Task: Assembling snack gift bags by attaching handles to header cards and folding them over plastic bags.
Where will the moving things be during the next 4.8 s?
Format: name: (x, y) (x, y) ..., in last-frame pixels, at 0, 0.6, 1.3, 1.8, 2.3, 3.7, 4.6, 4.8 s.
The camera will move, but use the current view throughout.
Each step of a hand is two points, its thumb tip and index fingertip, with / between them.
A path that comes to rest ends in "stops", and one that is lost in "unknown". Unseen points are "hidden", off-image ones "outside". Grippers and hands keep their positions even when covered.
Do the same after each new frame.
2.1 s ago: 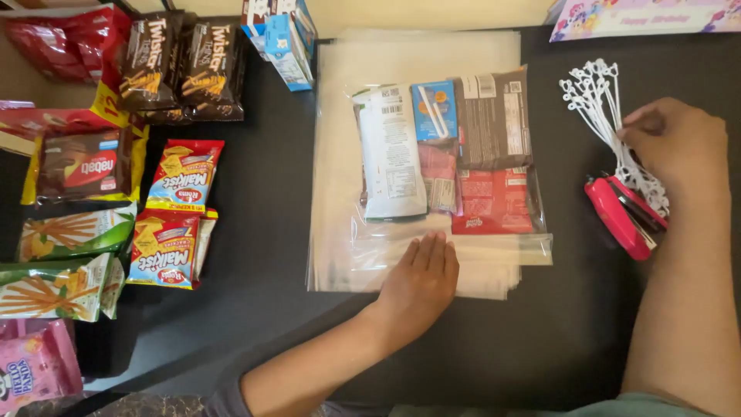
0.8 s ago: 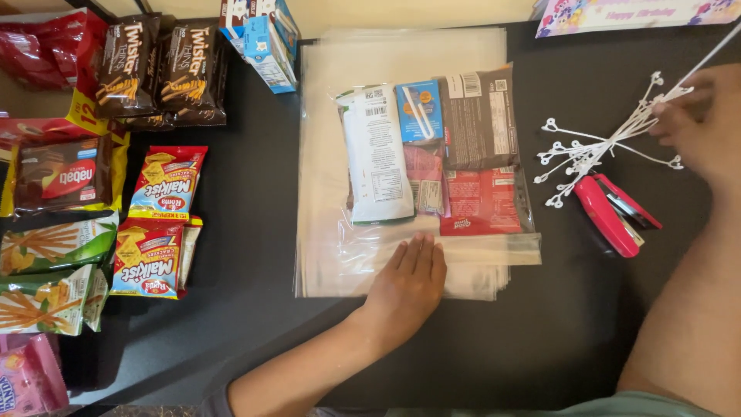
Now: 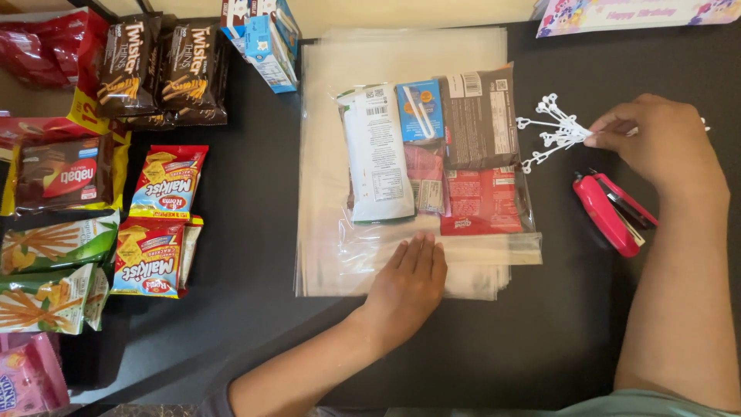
bundle of white plastic handles: (591, 134) (593, 123) (594, 124) (595, 126) (582, 116) (588, 119) (580, 112) (581, 112)
right hand: (592, 141)/(593, 134) (607, 129)/(611, 122) (612, 128)/(605, 125) (606, 131)/(605, 125) (593, 124)/(598, 121) (604, 127)/(581, 120) (601, 118)/(580, 110) (605, 120)/(580, 111)

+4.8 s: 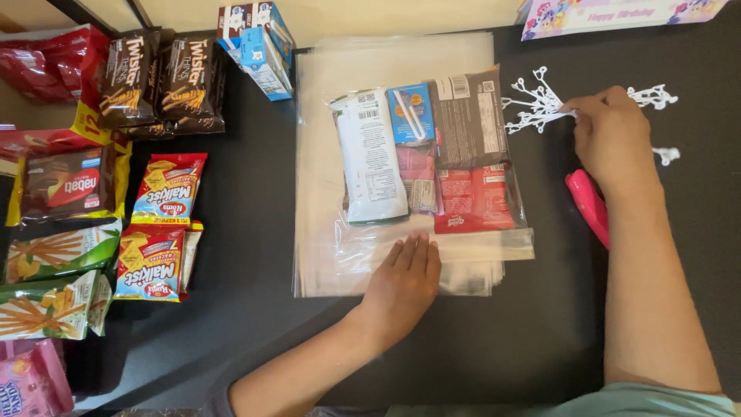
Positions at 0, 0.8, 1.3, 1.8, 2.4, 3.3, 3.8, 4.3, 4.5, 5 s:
bundle of white plastic handles: (567, 109) (568, 102) (572, 98) (573, 99) (573, 100) (581, 98) (582, 98) (582, 96) (582, 92) (587, 88)
right hand: (590, 116)/(566, 108) (584, 108)/(578, 100) (607, 103)/(580, 90) (599, 105)/(584, 93) (598, 108)/(578, 95) (593, 106)/(595, 97) (593, 107)/(593, 97) (603, 113)/(591, 87) (602, 115)/(589, 84) (604, 99)/(605, 94)

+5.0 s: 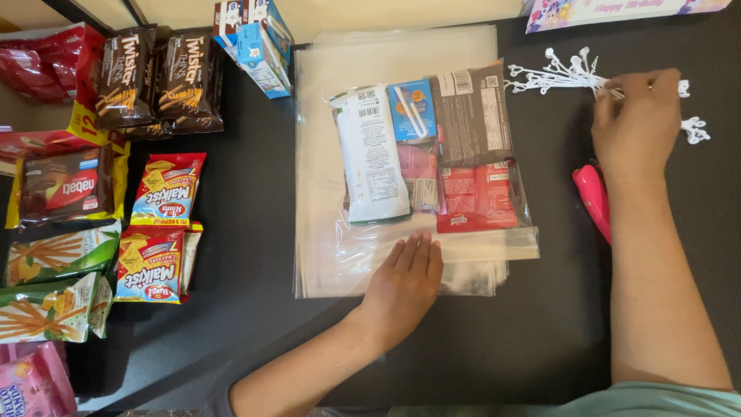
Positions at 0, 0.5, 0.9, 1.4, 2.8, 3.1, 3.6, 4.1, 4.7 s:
single white plastic handle: hidden hidden hidden hidden hidden (631, 73) (683, 20) (547, 10) outside
pink Happy Birthday header card: (628, 10) (628, 10) (628, 10) (628, 10) (628, 10) (628, 10) (628, 10) outside outside
right hand: (609, 92)/(611, 87) (611, 90)/(612, 86) (617, 93)/(611, 82) (624, 93)/(614, 83) (631, 99)/(606, 62) (637, 82)/(632, 71) (651, 19)/outside (521, 18)/outside (536, 29)/(561, 17)

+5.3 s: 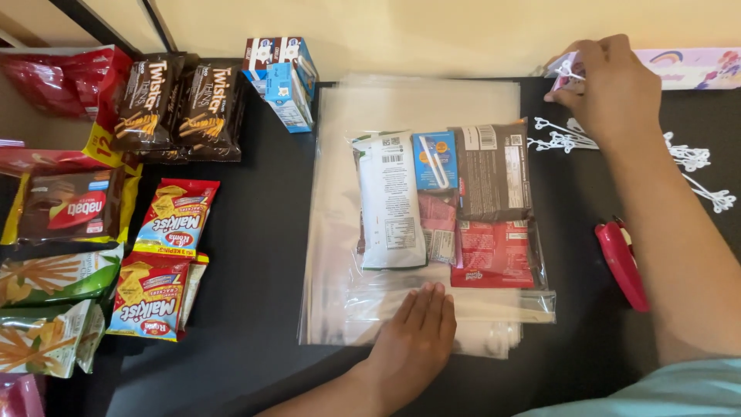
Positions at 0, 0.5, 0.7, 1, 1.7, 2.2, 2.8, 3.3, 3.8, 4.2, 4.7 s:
single white plastic handle: (567, 71) (567, 75) (566, 76) (565, 83) (652, 181) (517, 406) (489, 390) (496, 364) (477, 341) (477, 342) (469, 346)
pink Happy Birthday header card: (662, 68) (664, 67) (663, 67) (663, 66) (675, 157) (564, 345) (545, 352) (544, 328) (518, 330) (518, 331) (506, 331)
left hand: (441, 322)/(449, 301) (442, 322)/(450, 301) (441, 323)/(450, 301) (439, 322)/(450, 301) (441, 323)/(448, 298) (425, 314)/(446, 288) (418, 315)/(427, 300) (407, 321)/(440, 280) (397, 303)/(432, 271) (378, 306)/(382, 296) (374, 319)/(374, 313)
right hand: (550, 97)/(579, 55) (559, 98)/(577, 53) (560, 95)/(577, 51) (563, 96)/(579, 41) (597, 166)/(667, 126) (489, 350)/(462, 347) (459, 342)/(441, 332) (455, 328)/(451, 308) (434, 321)/(427, 305) (429, 322)/(423, 308) (417, 323)/(415, 310)

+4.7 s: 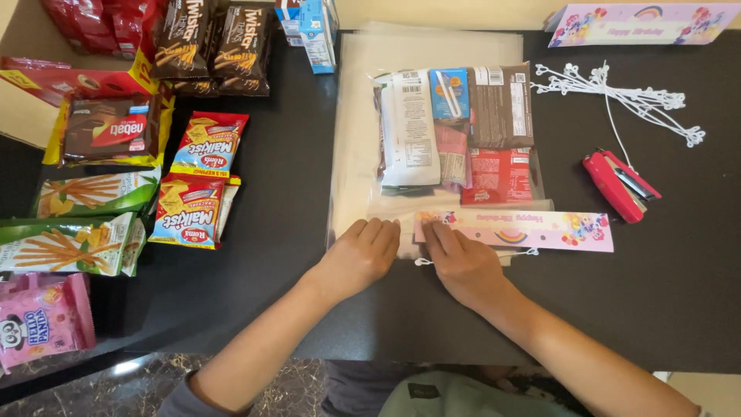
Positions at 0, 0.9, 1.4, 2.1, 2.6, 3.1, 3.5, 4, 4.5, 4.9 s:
single white plastic handle: (477, 257) (383, 261) (379, 261) (372, 262) (511, 268) (582, 267) (579, 264) (577, 197) (708, 52) outside
pink Happy Birthday header card: (513, 229) (470, 220) (465, 219) (459, 218) (459, 219) (454, 220) (456, 219) (467, 195) (542, 46) (550, 45)
clear plastic bag filled with snacks: (457, 140) (457, 140) (457, 140) (457, 140) (457, 140) (457, 140) (457, 140) (455, 134) (505, 90) (502, 157)
left hand: (392, 238)/(392, 233) (368, 237)/(370, 231) (365, 234)/(362, 226) (362, 238)/(368, 222) (367, 232)/(367, 230) (357, 230)/(364, 225) (364, 227)/(376, 217) (377, 197)/(376, 191) (395, 47)/(370, 5) (419, 39)/outside
right hand: (431, 240)/(429, 231) (390, 232)/(389, 228) (384, 234)/(386, 231) (377, 233)/(375, 230) (464, 247)/(462, 235) (549, 235)/(521, 212) (551, 228)/(520, 208) (549, 196)/(550, 189) (665, 56)/(679, 42) (673, 60)/(684, 47)

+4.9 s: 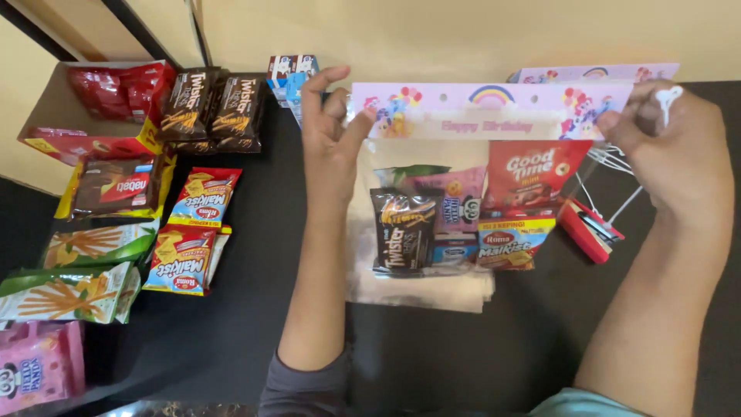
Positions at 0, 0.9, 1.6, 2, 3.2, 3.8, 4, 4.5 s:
single white plastic handle: (667, 104) (685, 107) (686, 107) (684, 107) (711, 109) (545, 140) (532, 134) (546, 134)
pink Happy Birthday header card: (491, 111) (503, 115) (508, 113) (506, 112) (507, 104) (553, 131) (554, 131) (557, 139)
clear plastic bag filled with snacks: (469, 203) (480, 200) (482, 200) (481, 200) (483, 194) (501, 209) (501, 211) (503, 217)
left hand: (375, 112)/(345, 76) (421, 119)/(409, 109) (424, 116)/(418, 108) (425, 114)/(418, 110) (428, 110)/(420, 109) (473, 140)/(471, 139) (478, 144)/(474, 146) (488, 150)/(481, 151)
right hand: (607, 118)/(614, 108) (613, 114)/(631, 100) (621, 114)/(653, 95) (618, 113)/(650, 93) (714, 131)/(698, 108) (562, 129)/(559, 126) (549, 129)/(555, 127) (561, 135)/(545, 137)

